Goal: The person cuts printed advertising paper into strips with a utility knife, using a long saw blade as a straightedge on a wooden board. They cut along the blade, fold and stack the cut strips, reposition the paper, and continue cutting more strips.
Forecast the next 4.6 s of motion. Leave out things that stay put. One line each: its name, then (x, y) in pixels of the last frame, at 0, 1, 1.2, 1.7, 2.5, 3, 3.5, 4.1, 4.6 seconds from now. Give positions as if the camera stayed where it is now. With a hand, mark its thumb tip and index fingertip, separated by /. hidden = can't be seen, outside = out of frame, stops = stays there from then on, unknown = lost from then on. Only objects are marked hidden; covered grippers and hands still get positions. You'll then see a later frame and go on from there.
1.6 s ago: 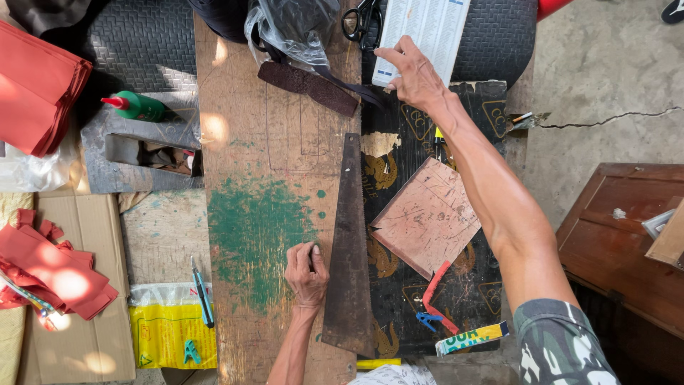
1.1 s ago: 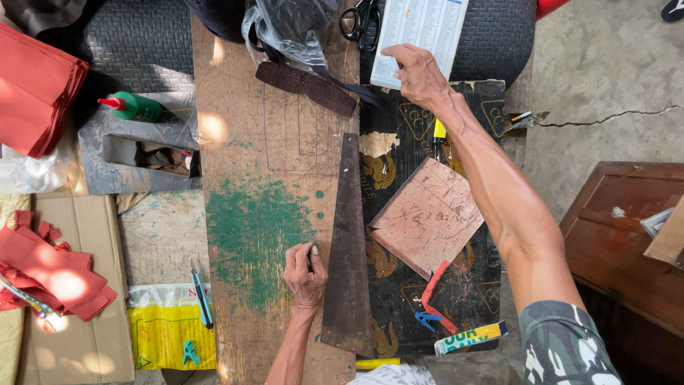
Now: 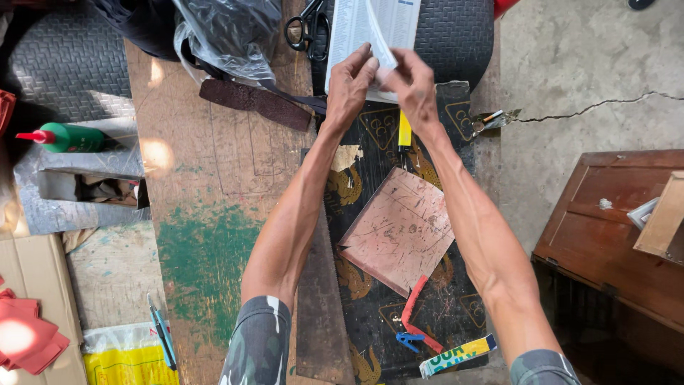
thick printed catalog: (373, 43) (373, 48) (374, 48) (373, 49) (374, 47) (370, 49) (371, 50) (382, 52) (406, 55)
left hand: (392, 32)/(380, 10) (409, 48)/(383, 21) (411, 41)/(385, 15) (390, 30)/(403, 31) (350, 57)/(332, 15) (345, 72)/(324, 30) (346, 55)/(320, 24) (400, 54)/(384, 37) (407, 82)/(408, 40)
right hand: (374, 62)/(374, 43) (393, 40)/(377, 41) (390, 38)/(375, 38) (386, 38)/(375, 37) (392, 38)/outside (379, 51)/(379, 8) (378, 54)/(367, 32) (408, 42)/(406, 37) (451, 72)/(476, 45)

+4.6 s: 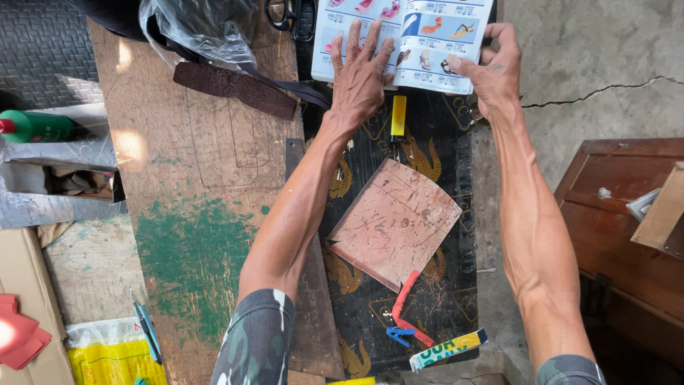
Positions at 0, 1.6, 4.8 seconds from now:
thick printed catalog: (401, 36) (365, 25) hidden
left hand: (401, 66)/(403, 20) (366, 32)/outside unknown

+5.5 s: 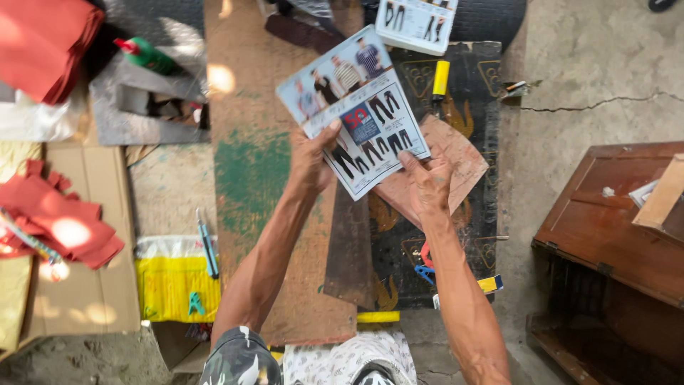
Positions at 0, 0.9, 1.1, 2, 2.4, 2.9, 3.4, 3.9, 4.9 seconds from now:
clothing advertisement page: (354, 111) (294, 166) (285, 172) (275, 170) stops
yellow paper strip with green lettering: (483, 287) (483, 287) (483, 287) (483, 287) (475, 288) (474, 287) (483, 287) (432, 229) (420, 206)
stack of printed paper strips: (483, 288) (483, 288) (483, 288) (483, 288) (475, 289) (474, 288) (483, 288) (431, 231) (418, 211)
left hand: (332, 121)/(332, 104) (268, 167)/(266, 158) (247, 145)/(250, 145) (329, 221)/(324, 219) (448, 296)/(450, 282) (441, 295)/(446, 285) (464, 305)/(463, 269) (425, 223)/(442, 225) (425, 212)/(428, 208)
right hand: (403, 150)/(410, 135) (333, 171)/(336, 155) (326, 174)/(327, 160) (491, 271)/(498, 268) (473, 283)/(516, 277) (483, 269)/(506, 258) (496, 278)/(511, 258) (448, 203)/(459, 179) (427, 195)/(435, 188)

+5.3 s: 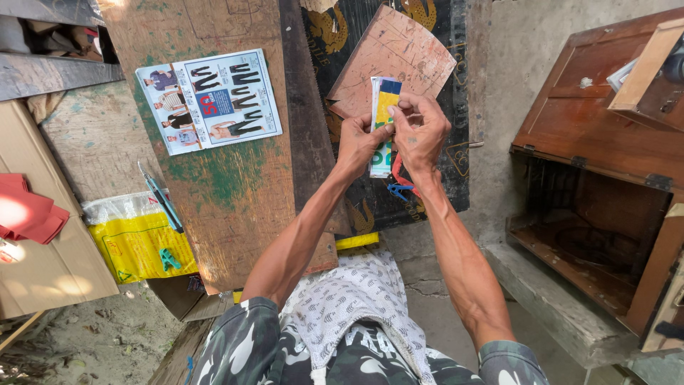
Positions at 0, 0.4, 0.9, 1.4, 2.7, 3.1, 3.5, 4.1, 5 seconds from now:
yellow paper strip with green lettering: (385, 120) (393, 121) (395, 121) (396, 99) (321, 119) (180, 119) (170, 113) (243, 141) (361, 92)
stack of printed paper strips: (382, 125) (384, 126) (393, 124) (396, 100) (319, 119) (176, 120) (165, 114) (237, 143) (357, 94)
left hand: (392, 125)/(394, 122) (395, 126)/(399, 123) (396, 133)/(404, 127) (365, 102)/(372, 93) (310, 101)/(320, 94) (178, 106)/(176, 105) (163, 99)/(157, 96) (225, 138)/(214, 128) (322, 86)/(320, 70)
right hand: (392, 108)/(399, 98) (400, 104)/(402, 102) (398, 112)/(414, 79) (421, 106)/(419, 86) (323, 152)/(323, 147) (208, 160)/(204, 151) (202, 157)/(196, 158) (266, 161)/(267, 157) (381, 88)/(382, 72)

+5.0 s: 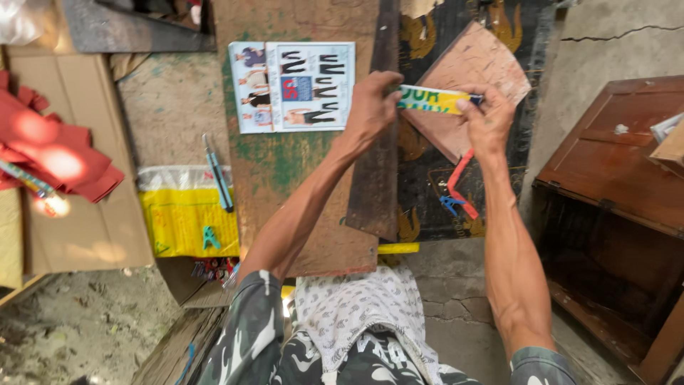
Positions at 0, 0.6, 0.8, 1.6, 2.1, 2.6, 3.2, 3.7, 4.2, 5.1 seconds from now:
yellow paper strip with green lettering: (436, 102) (464, 94) (464, 94) (460, 104) (469, 117) (469, 128) (426, 71) (326, 103) (284, 65) (286, 64)
stack of printed paper strips: (436, 102) (463, 94) (464, 91) (467, 90) (474, 95) (466, 91) stops
left hand: (400, 89)/(403, 73) (434, 91)/(447, 69) (435, 91)/(447, 71) (434, 107)/(452, 68) (444, 99)/(454, 96) (451, 132)/(455, 132) (400, 87)/(405, 82) (282, 111)/(283, 104) (243, 66)/(231, 52) (247, 68)/(230, 67)
right hand: (454, 101)/(459, 86) (472, 106)/(477, 82) (473, 104)/(480, 86) (481, 114)/(483, 110) (481, 124)/(474, 114) (473, 143)/(472, 134) (455, 136)/(467, 119) (356, 100)/(356, 98) (336, 71)/(338, 62) (336, 66)/(342, 54)

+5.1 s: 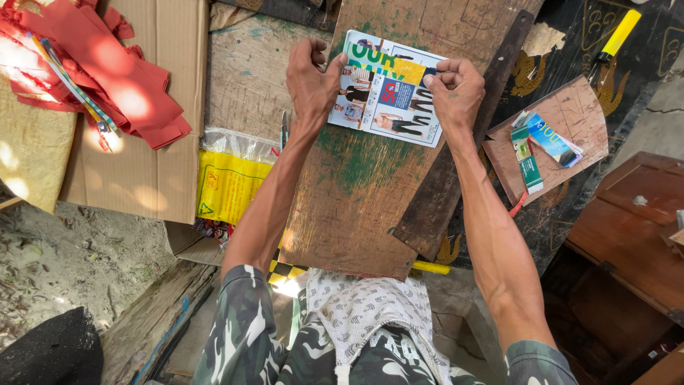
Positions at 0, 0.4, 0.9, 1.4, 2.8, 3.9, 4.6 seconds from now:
long rusty saw blade: (460, 150) (460, 150) (460, 150) (460, 150) (432, 139) stops
left hand: (343, 54)/(326, 48) (345, 52)/(328, 44) (342, 53)/(327, 43) (409, 217)/(403, 194) (391, 205)/(393, 204) stops
right hand: (429, 76)/(439, 66) (428, 77)/(440, 67) (463, 150)/(481, 140) (440, 195)/(461, 187) (419, 117)/(443, 64) (418, 115)/(435, 64) (419, 115)/(436, 64)

